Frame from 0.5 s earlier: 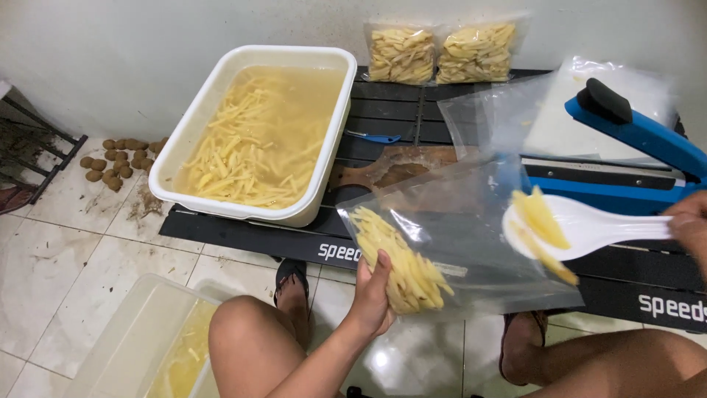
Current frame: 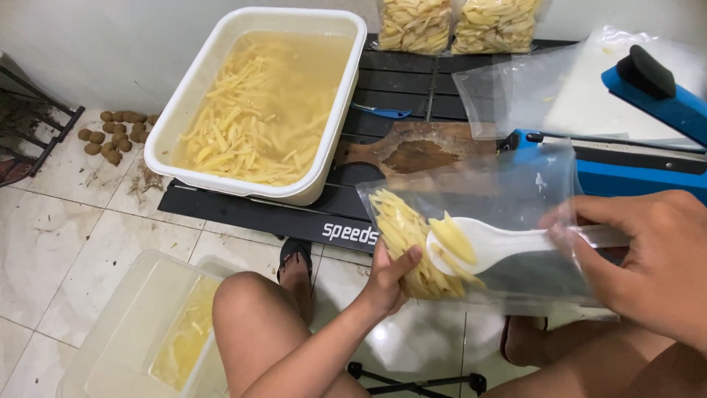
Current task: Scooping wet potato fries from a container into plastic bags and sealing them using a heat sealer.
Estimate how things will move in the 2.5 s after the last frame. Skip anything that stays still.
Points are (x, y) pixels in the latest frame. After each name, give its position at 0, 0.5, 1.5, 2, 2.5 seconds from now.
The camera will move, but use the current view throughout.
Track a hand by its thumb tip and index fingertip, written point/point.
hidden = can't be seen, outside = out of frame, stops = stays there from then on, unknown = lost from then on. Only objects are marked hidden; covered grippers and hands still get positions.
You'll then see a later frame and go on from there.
clear plastic bag partly filled with fries: (477, 227) (459, 208) (447, 194) (442, 196) (450, 213)
white plastic spoon: (514, 241) (526, 217) (522, 210) (542, 223) (532, 243)
spoonful of potato fries: (453, 242) (456, 220) hidden hidden hidden
left hand: (420, 251)/(423, 221) (427, 256)/(419, 218) (415, 239)/(406, 206) (403, 235)/(399, 206) (402, 240)/(397, 210)
right hand: (558, 227)/(544, 230) (558, 227)/(554, 204) (552, 198)/(540, 198) (592, 215)/(565, 209) (577, 237)/(548, 237)

